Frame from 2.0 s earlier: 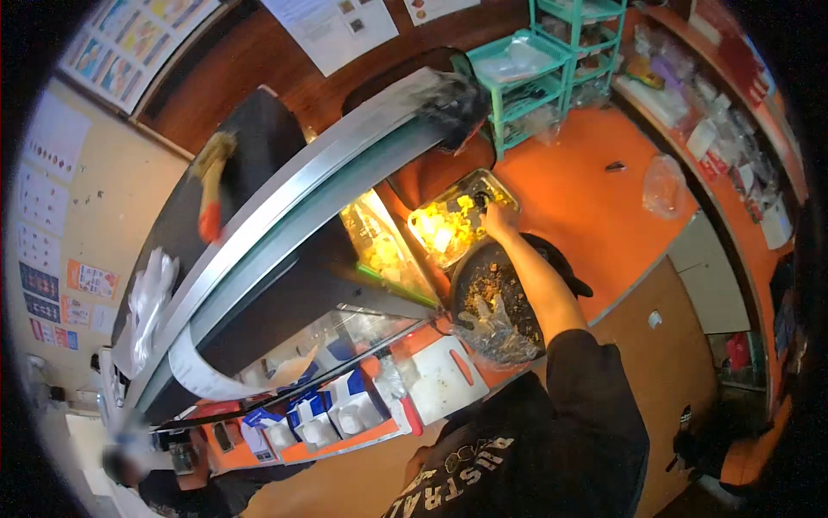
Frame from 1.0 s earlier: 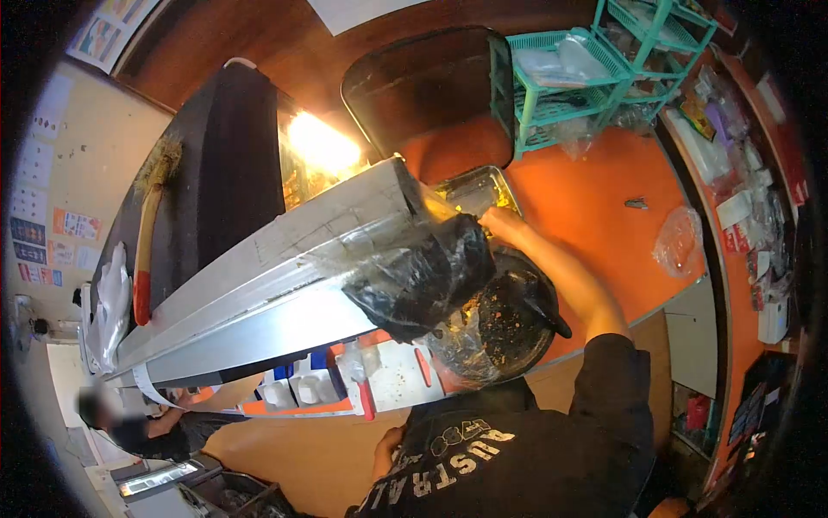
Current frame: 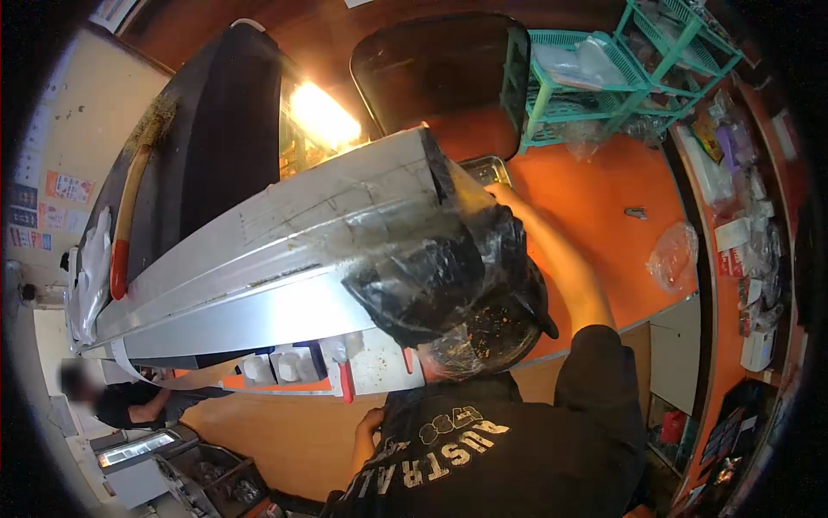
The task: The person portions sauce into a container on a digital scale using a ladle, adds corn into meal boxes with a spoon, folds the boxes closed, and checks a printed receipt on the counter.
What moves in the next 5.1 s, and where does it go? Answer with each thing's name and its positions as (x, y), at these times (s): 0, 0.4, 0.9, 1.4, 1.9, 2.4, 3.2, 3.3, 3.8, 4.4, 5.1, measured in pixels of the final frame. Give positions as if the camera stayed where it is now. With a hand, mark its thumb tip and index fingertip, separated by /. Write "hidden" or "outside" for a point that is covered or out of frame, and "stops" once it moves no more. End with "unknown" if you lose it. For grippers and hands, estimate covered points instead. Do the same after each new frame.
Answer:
black serving spoon: hidden hidden hidden hidden hidden hidden hidden hidden (473, 269) (293, 367) (291, 356)
left hand: (391, 411)/(391, 413) (387, 406)/(389, 416) (388, 406)/(389, 419) (389, 410)/(390, 418) (388, 407)/(389, 415) (387, 406)/(389, 416) (388, 406)/(389, 414) (387, 407)/(390, 416) (366, 408)/(368, 418) (302, 368)/(298, 358) (299, 372)/(282, 358)
right hand: (480, 198)/(477, 196) (485, 219)/(477, 221) (486, 214)/(477, 213) (490, 201)/(486, 199) (493, 221)/(490, 216) (489, 215)/(478, 216) (492, 195)/(491, 199) (495, 196)/(494, 200) (484, 268)/(487, 279) (300, 365)/(305, 373) (297, 361)/(297, 355)

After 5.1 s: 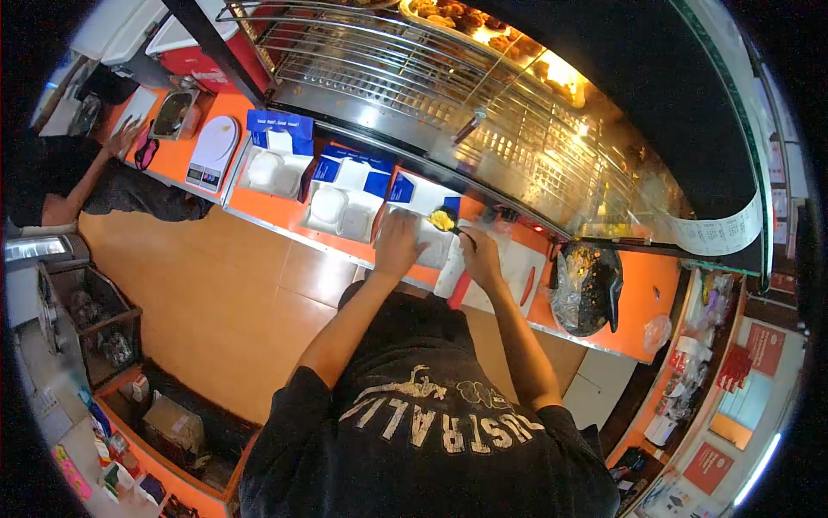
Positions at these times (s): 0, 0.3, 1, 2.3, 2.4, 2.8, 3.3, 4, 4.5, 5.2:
black serving spoon: (452, 225) (441, 227) (445, 232) (441, 204) (434, 204) (443, 222) (439, 205) (427, 237) (435, 239) (531, 254)
blue and white meal box: (422, 223) (422, 223) (422, 223) (419, 225) (420, 224) (416, 226) (410, 232) (407, 231) (409, 231) (440, 236)
left hand: (427, 247)/(415, 219) (422, 252)/(405, 218) (422, 251)/(404, 221) (399, 194)/(395, 194) (398, 195)/(395, 195) (399, 195)/(395, 197) (392, 197)/(388, 200) (392, 197)/(388, 197) (394, 198)/(391, 197) (412, 219)/(407, 214)
right hand: (464, 235)/(460, 229) (460, 251)/(450, 232) (460, 256)/(455, 241) (460, 218)/(451, 207) (455, 220)/(447, 209) (463, 246)/(450, 229) (448, 220)/(444, 210) (444, 260)/(437, 244) (450, 266)/(446, 249) (543, 272)/(536, 266)

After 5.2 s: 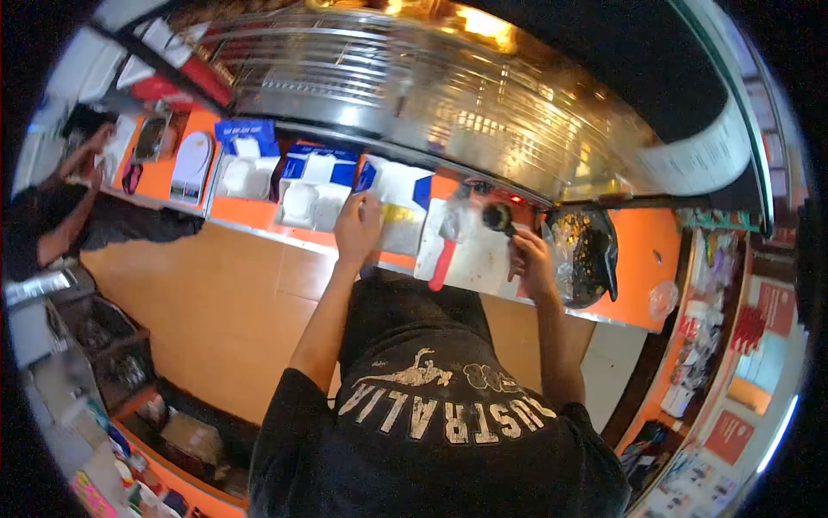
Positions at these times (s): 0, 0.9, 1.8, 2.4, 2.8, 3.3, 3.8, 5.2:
black serving spoon: (503, 223) hidden (593, 176) (613, 187) (602, 198) (597, 189) hidden (329, 191)
left hand: (375, 203)/(370, 199) (558, 270)/(554, 270) (584, 219)/(574, 194) (583, 207)/(574, 181) (576, 204)/(566, 180) (576, 208)/(571, 181) (584, 251)/(577, 248) (315, 221)/(298, 194)
right hand: (517, 240)/(510, 235) (614, 186)/(614, 181) (601, 187)/(598, 184) (618, 203)/(614, 193) (609, 213)/(605, 208) (607, 192)/(599, 189) (616, 194)/(609, 192) (343, 194)/(343, 188)

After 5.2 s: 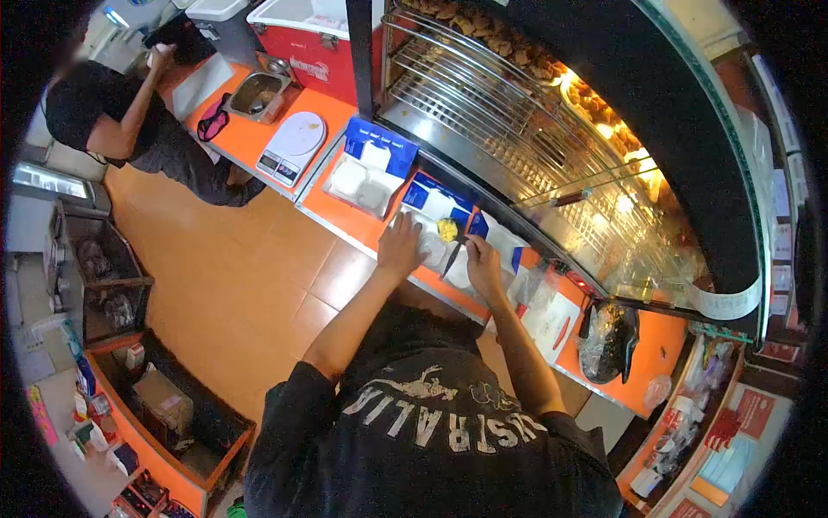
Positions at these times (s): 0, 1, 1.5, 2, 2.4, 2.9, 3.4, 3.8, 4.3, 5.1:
black serving spoon: (455, 234) (456, 234) (459, 239) (457, 243) (589, 327) (653, 298) (642, 288) (630, 282) (634, 290) (659, 291)
left hand: (426, 254)/(418, 224) (413, 264)/(418, 237) (412, 264)/(418, 237) (414, 264)/(420, 238) (496, 305)/(502, 291) (613, 347)/(614, 342) (633, 334)/(632, 330) (643, 323)/(644, 318) (632, 323)/(633, 318) (625, 335)/(623, 330)
right hand: (469, 242)/(468, 237) (465, 260)/(461, 243) (472, 260)/(469, 250) (468, 268)/(465, 253) (599, 336)/(594, 340) (653, 307)/(651, 303) (641, 297)/(640, 293) (632, 293)/(631, 291) (640, 299)/(635, 294) (660, 297)/(658, 301)

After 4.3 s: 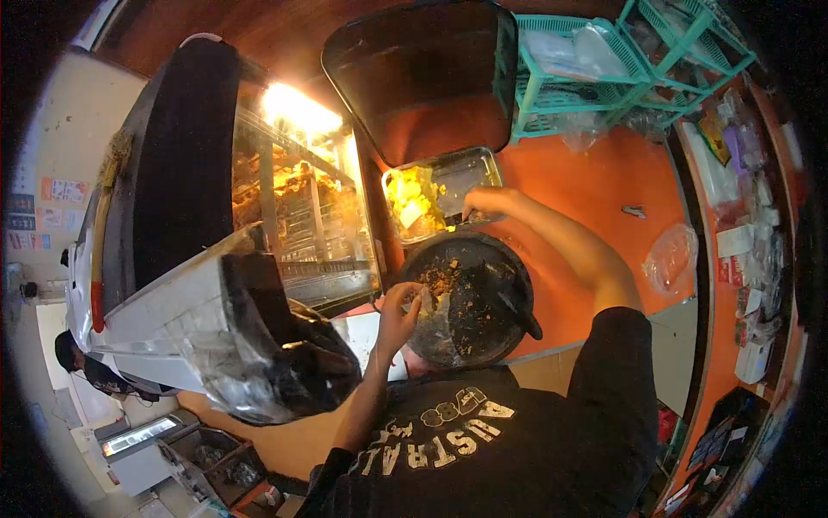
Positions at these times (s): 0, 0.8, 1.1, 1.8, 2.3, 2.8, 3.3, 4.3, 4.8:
black serving spoon: (455, 218) (473, 191) (467, 275) (209, 363) (212, 349) (212, 354) (208, 356) (226, 366) (453, 360)
left hand: (420, 297)/(420, 288) (407, 326)/(409, 318) (375, 346)/(378, 346) (224, 366)/(212, 354) (227, 370)/(212, 353) (229, 371)/(216, 354) (226, 371)/(214, 355) (154, 475)/(141, 473) (258, 406)/(263, 402)
right hand: (477, 216)/(466, 218) (486, 194)/(488, 201) (485, 278)/(479, 269) (213, 363)/(215, 367) (220, 358)/(214, 352) (217, 362)/(216, 359) (214, 366)/(213, 361) (231, 382)/(232, 373) (453, 392)/(461, 375)

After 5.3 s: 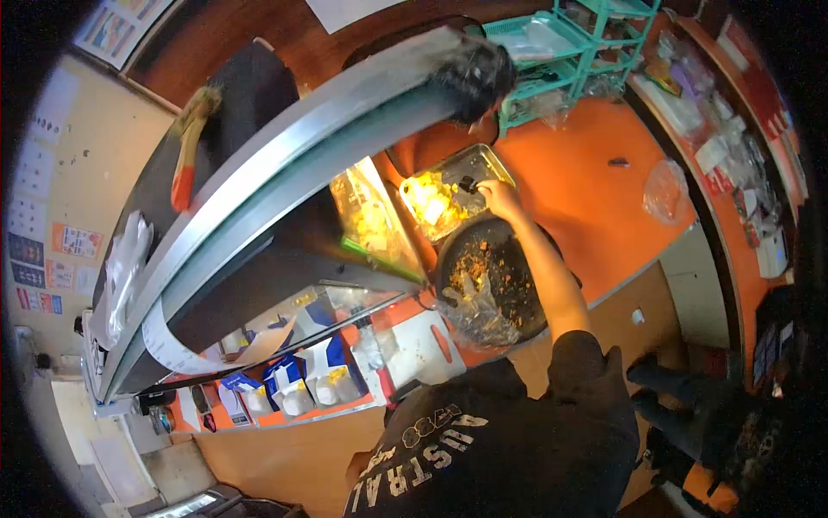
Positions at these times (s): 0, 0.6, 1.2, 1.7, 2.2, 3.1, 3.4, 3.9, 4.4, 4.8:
black serving spoon: (471, 186) hidden hidden (492, 240) (314, 397) (279, 399) (313, 384) (480, 245) hidden hidden
left hand: (375, 437)/(381, 440) (394, 432)/(402, 436) (393, 433)/(402, 437) (371, 429)/(381, 439) (335, 444)/(344, 449) (363, 450)/(365, 448) (341, 449)/(349, 452) (327, 441)/(334, 448) (302, 431)/(312, 441) (286, 400)/(294, 400)
right hand: (480, 190)/(480, 187) (468, 197)/(471, 199) (480, 192)/(475, 194) (508, 236)/(503, 234) (320, 400)/(325, 399) (282, 401)/(283, 396) (323, 388)/(328, 397) (497, 243)/(482, 250) (364, 381)/(370, 373) (341, 372)/(348, 368)

